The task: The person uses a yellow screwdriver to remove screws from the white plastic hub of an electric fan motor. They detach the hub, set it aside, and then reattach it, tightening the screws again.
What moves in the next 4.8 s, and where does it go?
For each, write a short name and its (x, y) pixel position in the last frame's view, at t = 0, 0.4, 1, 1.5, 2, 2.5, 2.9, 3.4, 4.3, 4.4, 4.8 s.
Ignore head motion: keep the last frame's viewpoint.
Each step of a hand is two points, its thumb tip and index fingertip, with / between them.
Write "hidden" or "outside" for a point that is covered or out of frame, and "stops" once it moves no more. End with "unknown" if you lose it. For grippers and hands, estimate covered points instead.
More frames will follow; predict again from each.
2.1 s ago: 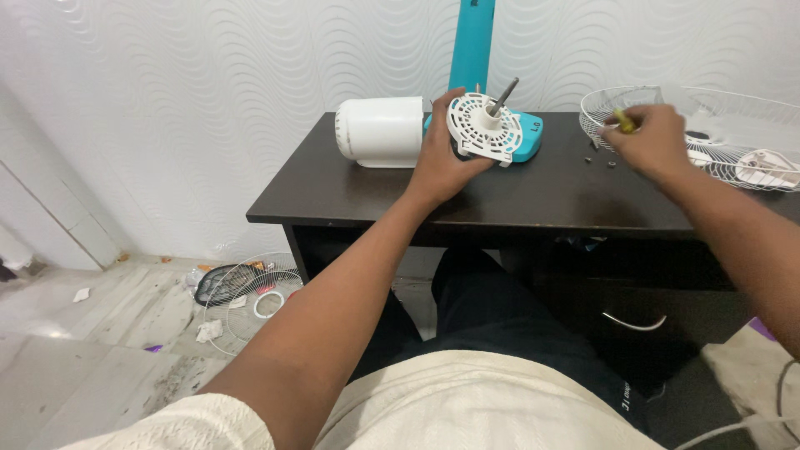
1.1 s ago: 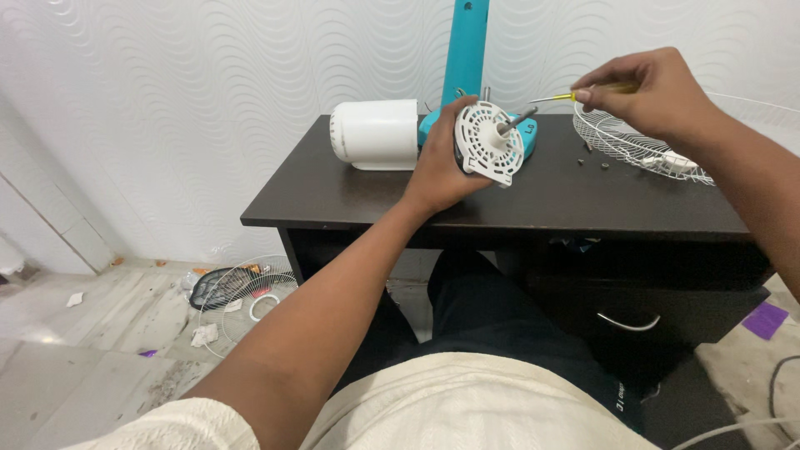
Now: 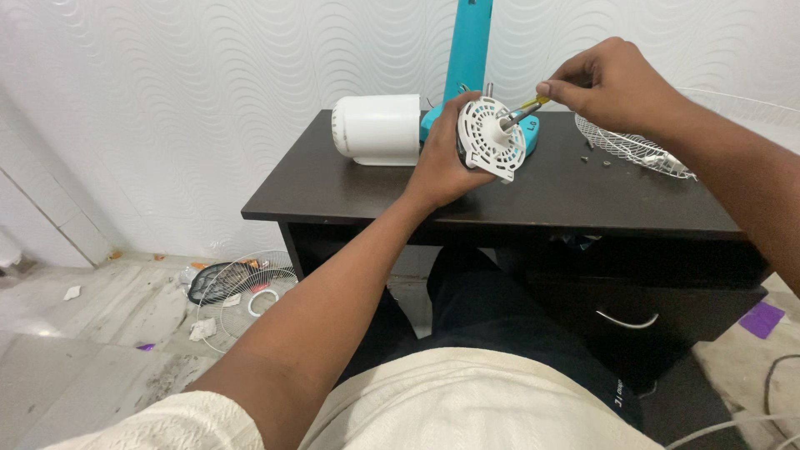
yellow screwdriver: (540, 100) (540, 99) (535, 100) (532, 96) (530, 87) (531, 87) (521, 93) (527, 88) stops
right hand: (545, 91)/(552, 86) (542, 91)/(553, 85) (536, 93)/(554, 84) (532, 97)/(537, 86) (531, 85)/(554, 79) (526, 78)/(555, 79) (522, 87)/(545, 81) (519, 85)/(540, 71) (521, 83)/(544, 75) (525, 88)/(539, 76) (531, 90)/(536, 77)

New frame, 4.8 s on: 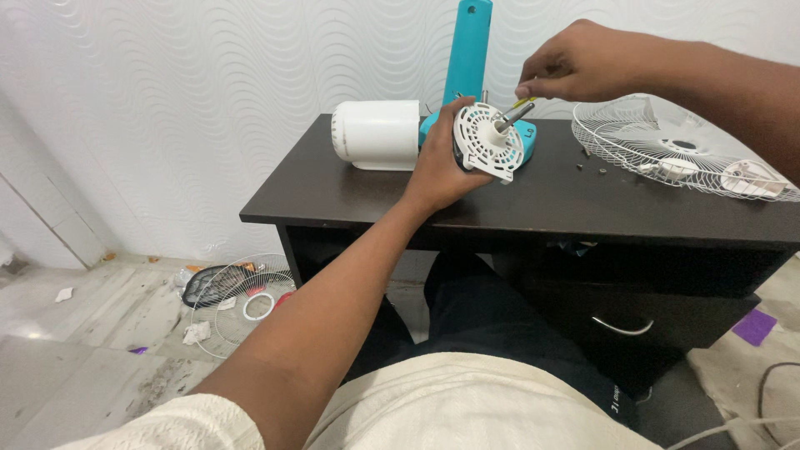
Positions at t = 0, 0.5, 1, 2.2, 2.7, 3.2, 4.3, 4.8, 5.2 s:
yellow screwdriver: (525, 100) (531, 97) (522, 100) (511, 106) (507, 102) (496, 103) (499, 92) (500, 91) (492, 102)
grey metal fan motor: (470, 150) (469, 151) (469, 150) (462, 148) (459, 146) stops
left hand: (500, 175)/(471, 99) (498, 176)/(469, 101) (501, 174)/(471, 98) (498, 173)/(465, 89) (496, 170)/(467, 87) (493, 168)/(461, 86) stops
right hand: (528, 98)/(532, 86) (538, 99)/(531, 91) (504, 127)/(494, 112) (502, 128)/(492, 112) (498, 122)/(488, 110) (498, 124)/(488, 100) (496, 109)/(484, 101) stops

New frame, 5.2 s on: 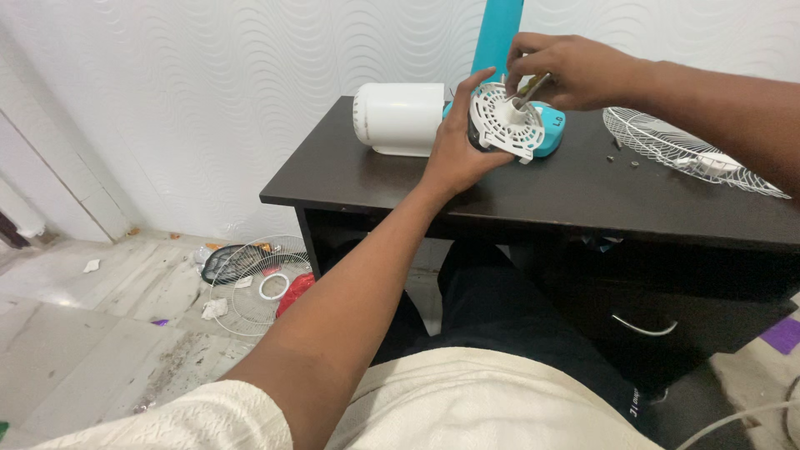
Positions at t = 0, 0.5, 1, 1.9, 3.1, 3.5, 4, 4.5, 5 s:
yellow screwdriver: (526, 87) (563, 52) (607, 138) (528, 67) (524, 82) (527, 73) (524, 84) (527, 89) (542, 65)
grey metal fan motor: (485, 134) (492, 135) (489, 135) (495, 138) (494, 141) (496, 142) stops
left hand: (521, 156)/(494, 69) (519, 152)/(498, 86) (524, 153)/(499, 88) (527, 158)/(495, 81) (525, 157)/(497, 85) (523, 160)/(498, 88) (526, 162)/(501, 87) stops
right hand: (533, 99)/(515, 87) (541, 71)/(541, 61) (611, 156)/(609, 154) (549, 66)/(548, 49) (536, 80)/(533, 67) (537, 84)/(528, 66) (538, 78)/(546, 64) (528, 86)/(550, 75) (524, 93)/(524, 71)

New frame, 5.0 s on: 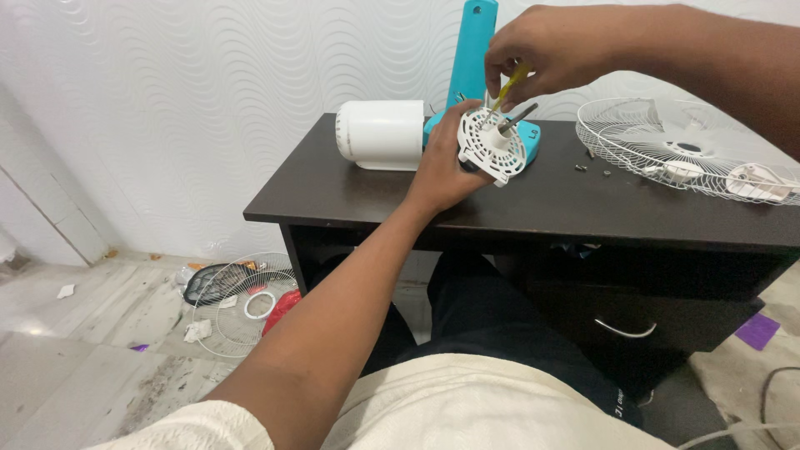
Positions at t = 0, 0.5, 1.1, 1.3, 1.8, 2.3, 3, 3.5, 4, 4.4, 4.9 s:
yellow screwdriver: (510, 82) (509, 90) (500, 102) (498, 84) (486, 100) (481, 129) (495, 127) (493, 151) (546, 126) (546, 153) (549, 156)
white perforated plastic hub: (492, 144) (488, 143) (491, 145) (492, 143) (491, 147) (492, 154) (494, 158) (494, 163) (501, 172) stops
grey metal fan motor: (474, 157) (469, 157) (472, 158) (472, 156) (470, 158) (470, 161) (471, 163) (472, 167) (480, 173) stops
left hand: (501, 175)/(477, 103) (497, 177)/(474, 104) (501, 175)/(476, 103) (501, 173)/(476, 105) (500, 174)/(473, 102) (501, 177)/(477, 103) (507, 187)/(480, 106) (505, 183)/(484, 105) (505, 198)/(499, 118) stops
right hand: (495, 109)/(494, 88) (504, 116)/(497, 92) (514, 119)/(504, 96) (510, 104)/(511, 79) (495, 135)/(492, 120) (490, 149)/(489, 121) (499, 147)/(497, 127) (499, 162)/(502, 126) (542, 145)/(557, 130) (555, 154)/(548, 149) (551, 162)/(546, 152)

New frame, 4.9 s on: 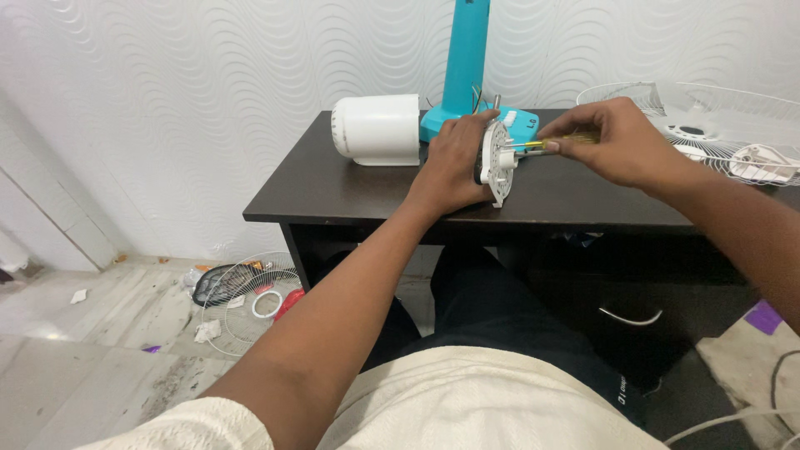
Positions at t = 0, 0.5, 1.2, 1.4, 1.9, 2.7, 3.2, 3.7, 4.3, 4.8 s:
yellow screwdriver: (548, 144) (537, 145) (555, 141) (552, 142) (547, 137) (531, 143) (576, 143) (623, 151) (619, 169) (615, 138)
white perforated plastic hub: (499, 161) (501, 162) (502, 164) (509, 162) (501, 161) (517, 154) (541, 150) (579, 164) (574, 168) (568, 151)
grey metal fan motor: (479, 164) (480, 165) (480, 166) (483, 165) (480, 165) (486, 150) stops
left hand: (504, 188)/(496, 111) (504, 191)/(497, 113) (504, 190)/(507, 119) (495, 186)/(500, 125) (504, 189)/(498, 106) (493, 186)/(488, 88) (486, 180)/(492, 98) stops
right hand: (550, 150)/(545, 140) (536, 149)/(542, 137) (543, 157)/(538, 139) (536, 153)/(541, 143) (542, 146)/(546, 136) (517, 200)/(510, 115) (545, 194)/(543, 107) (598, 180)/(602, 137) (590, 160)/(599, 164) (583, 138)/(597, 138)

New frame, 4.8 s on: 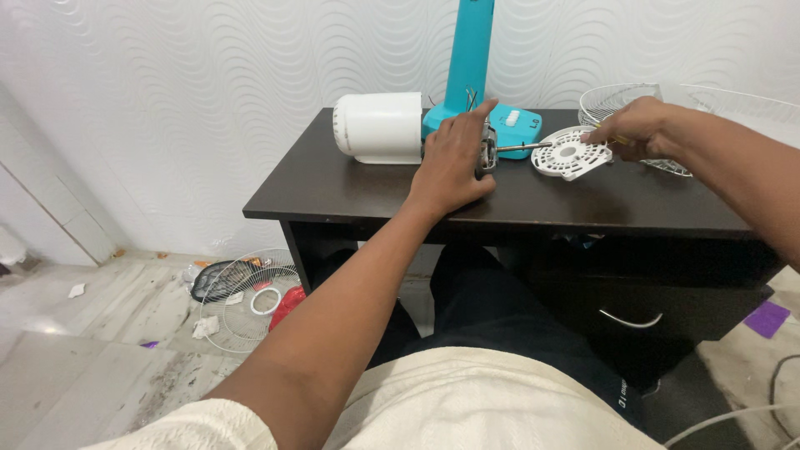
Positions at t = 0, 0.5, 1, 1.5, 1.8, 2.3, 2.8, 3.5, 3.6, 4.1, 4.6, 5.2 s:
yellow screwdriver: (618, 140) (612, 131) (605, 125) (629, 87) (590, 170) (590, 189) (583, 165) (552, 103) (547, 112) (551, 99) (533, 93) (532, 104)
white perforated plastic hub: (570, 153) (571, 148) (569, 143) (588, 110) (561, 164) (554, 184) (564, 186) (514, 132) (510, 138) (508, 119) (497, 124) (493, 123)
left hand: (486, 180)/(492, 100) (487, 180)/(493, 100) (488, 180)/(492, 100) (493, 179)/(494, 95) (502, 153)/(459, 80) (474, 115)/(450, 90) (485, 121)/(480, 109) (500, 137)/(482, 96) (506, 158)/(492, 90) (485, 173)/(478, 144) (482, 175)/(482, 123) (480, 172)/(476, 126)
right hand: (585, 140)/(600, 140) (585, 134)/(599, 135) (583, 127)/(594, 131) (609, 105)/(619, 94) (579, 177)/(589, 164) (566, 211)/(572, 187) (564, 185)/(566, 168) (523, 130)/(520, 125) (519, 132)/(515, 129) (519, 122)/(513, 113) (507, 135)/(503, 107) (516, 147)/(509, 104)

